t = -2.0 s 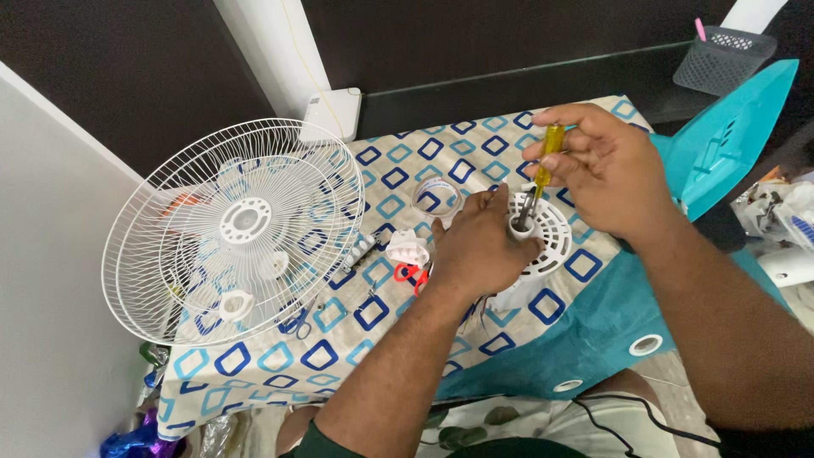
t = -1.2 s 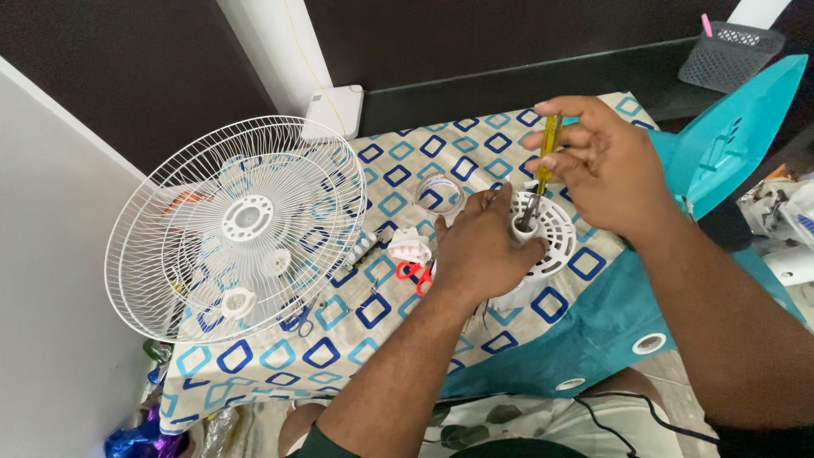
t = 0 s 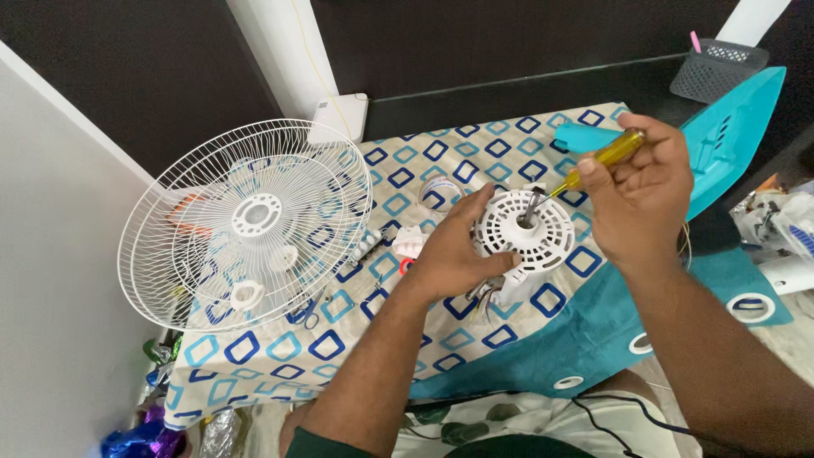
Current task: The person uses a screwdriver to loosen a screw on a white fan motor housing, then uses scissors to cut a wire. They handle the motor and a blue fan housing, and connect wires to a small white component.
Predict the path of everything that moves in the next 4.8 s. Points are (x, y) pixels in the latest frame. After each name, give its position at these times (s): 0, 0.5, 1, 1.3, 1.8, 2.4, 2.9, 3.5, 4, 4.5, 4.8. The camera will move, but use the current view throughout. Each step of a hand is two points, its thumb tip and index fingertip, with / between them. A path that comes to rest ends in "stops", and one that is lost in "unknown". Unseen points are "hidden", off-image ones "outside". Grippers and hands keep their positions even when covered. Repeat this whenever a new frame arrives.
yellow-handled screwdriver: (588, 169) (537, 209) (521, 200) (519, 199) (517, 197) (516, 203) (574, 152) (536, 165) (512, 166) (507, 166) (505, 167)
white fan motor housing: (525, 243) (514, 241) (511, 241) (511, 240) (510, 240) (509, 239) (522, 243) stops
right hand: (587, 159)/(619, 130) (535, 214)/(555, 171) (517, 205)/(529, 160) (515, 204)/(523, 158) (514, 203)/(519, 156) (497, 205)/(515, 166) (567, 144)/(606, 107) (532, 166)/(540, 124) (518, 168)/(501, 129) (491, 171)/(508, 133) (500, 158)/(497, 126)

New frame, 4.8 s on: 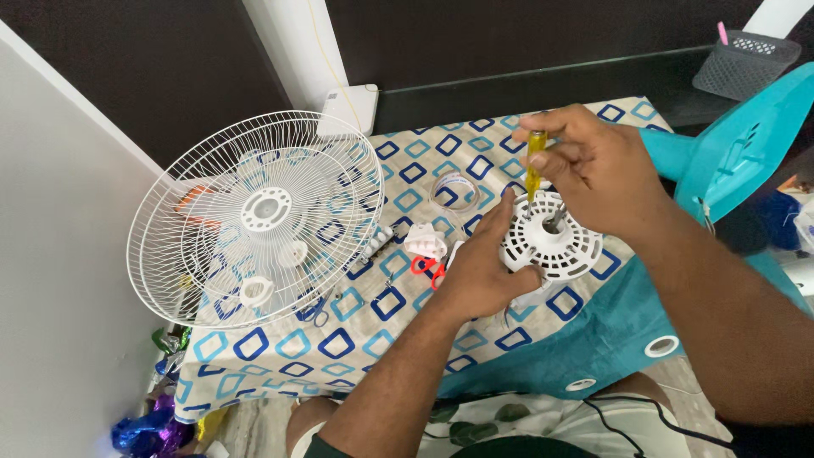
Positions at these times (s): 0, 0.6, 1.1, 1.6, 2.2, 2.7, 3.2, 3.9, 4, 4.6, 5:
yellow-handled screwdriver: (534, 167) (542, 166) (602, 148) (606, 167) (598, 166) (585, 163) (587, 160) (609, 186) (608, 187) (593, 189) (600, 186)
right hand: (529, 157)/(527, 123) (527, 147)/(558, 130) (611, 118)/(642, 106) (615, 149)/(639, 130) (595, 149)/(615, 120) (585, 159)/(604, 121) (578, 159)/(609, 119) (595, 193)/(643, 141) (595, 193)/(645, 143) (587, 203)/(613, 150) (590, 196)/(619, 142)

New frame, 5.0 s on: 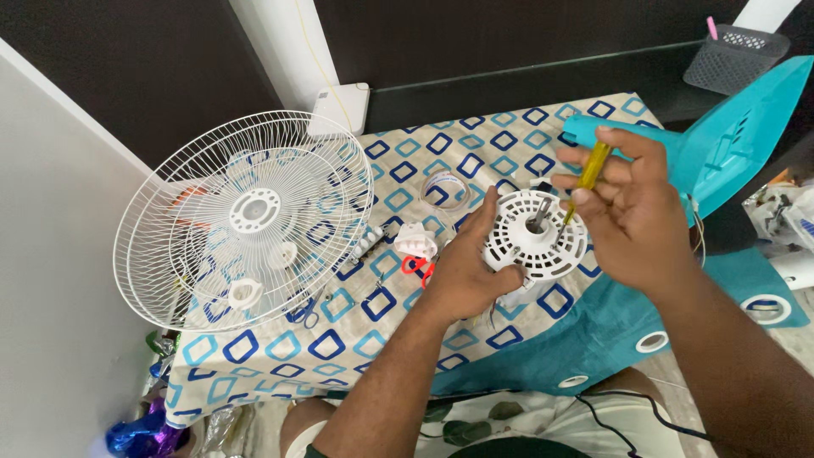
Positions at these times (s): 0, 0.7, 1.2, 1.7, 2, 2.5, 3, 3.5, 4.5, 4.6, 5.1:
yellow-handled screwdriver: (585, 184) (574, 195) (580, 191) (582, 195) (593, 201) (606, 256) hidden hidden (558, 275) (560, 277) (603, 247)
white fan motor housing: (534, 246) (531, 246) (533, 246) (533, 245) (531, 245) (541, 244) (560, 244) (571, 238) (496, 236) (485, 234) (492, 246)
left hand: (518, 275)/(488, 189) (518, 275)/(486, 188) (519, 276)/(488, 190) (517, 276)/(488, 190) (517, 274)/(487, 189) (504, 240)/(486, 197) (529, 256)/(513, 212) (566, 285)/(532, 212) (512, 279)/(444, 233) (503, 274)/(436, 231) (502, 305)/(443, 243)
right hand: (576, 195)/(604, 140) (578, 197)/(590, 149) (583, 199)/(594, 142) (576, 207)/(593, 148) (570, 199)/(613, 151) (568, 277)/(584, 221) (606, 245)/(590, 237) (593, 254)/(580, 254) (534, 283)/(532, 259) (537, 284)/(534, 256) (590, 247)/(602, 211)

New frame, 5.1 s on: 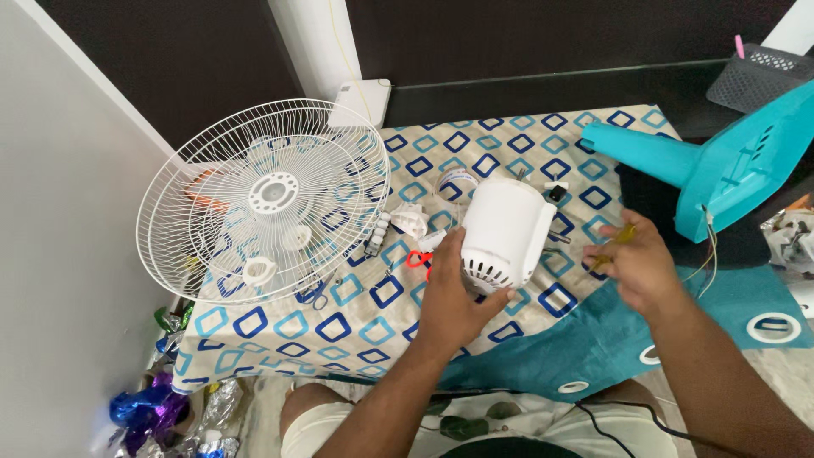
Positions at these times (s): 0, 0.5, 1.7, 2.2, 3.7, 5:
yellow-handled screwdriver: (614, 246) (593, 250) (597, 223) stops
white fan motor housing: (505, 235) (510, 239) (506, 228) (494, 223) stops
left hand: (510, 292)/(458, 229) (451, 288)/(440, 253) (512, 262)/(453, 224) (481, 240)/(453, 226) stops
right hand: (601, 247)/(616, 213) (583, 249)/(582, 237) (548, 264)/(556, 270) (590, 247)/(587, 243) (561, 241)/(545, 255) (582, 244)/(573, 249)

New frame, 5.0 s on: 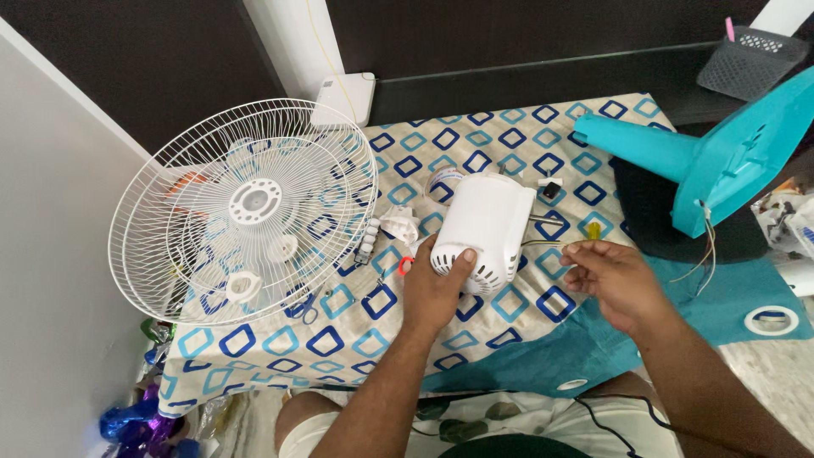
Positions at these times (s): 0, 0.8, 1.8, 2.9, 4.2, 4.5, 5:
white fan motor housing: (485, 233) (484, 234) (489, 235) (504, 240) stops
red-handled scissors: (406, 267) (406, 267) (406, 267) (406, 267) (404, 293) (452, 329) (584, 325)
left hand: (472, 252)/(444, 236) (471, 254)/(442, 236) (481, 261)/(442, 238) (508, 283)/(447, 236) (405, 315)/(401, 295) (451, 353)/(446, 331) (573, 354)/(580, 331)
right hand: (577, 249)/(567, 254) (551, 260)/(556, 240) (569, 266)/(573, 253) (604, 280)/(605, 279) (573, 332)/(573, 325) (568, 348)/(556, 338) (583, 339)/(575, 330)

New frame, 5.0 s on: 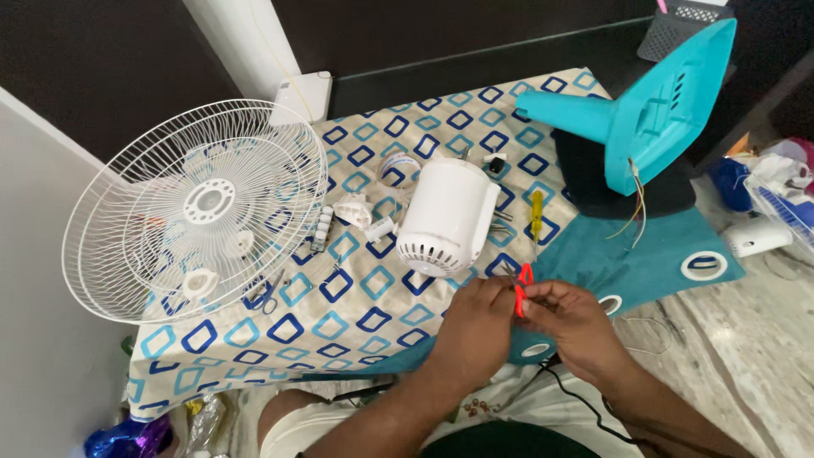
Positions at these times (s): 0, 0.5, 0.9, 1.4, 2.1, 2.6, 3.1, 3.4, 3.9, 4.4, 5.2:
white fan motor housing: (446, 218) (446, 218) (446, 218) (429, 201) (415, 199) (413, 198) (413, 198) (413, 199) (412, 203) (427, 217) (427, 217)
red-handled scissors: (521, 288) (552, 272) (565, 265) (546, 273) (517, 241) (516, 240) (516, 240) (518, 242) (544, 251) (541, 269) hidden
left hand: (509, 314)/(514, 292) (527, 251)/(527, 244) (512, 216)/(503, 213) (486, 207)/(487, 198) (495, 210)/(489, 212) (497, 209)/(492, 206) (499, 210)/(492, 208) (499, 211)/(492, 209) (497, 223)/(493, 210) (510, 161)/(511, 153) (364, 288)/(367, 263)
right hand: (527, 303)/(521, 296) (552, 283)/(547, 268) (563, 277)/(555, 262) (548, 279)/(533, 272) (520, 253)/(511, 242) (516, 249)/(507, 241) (515, 250)/(507, 242) (517, 254)/(509, 244) (541, 260)/(533, 252) (540, 278)/(530, 272) (449, 306)/(441, 291)

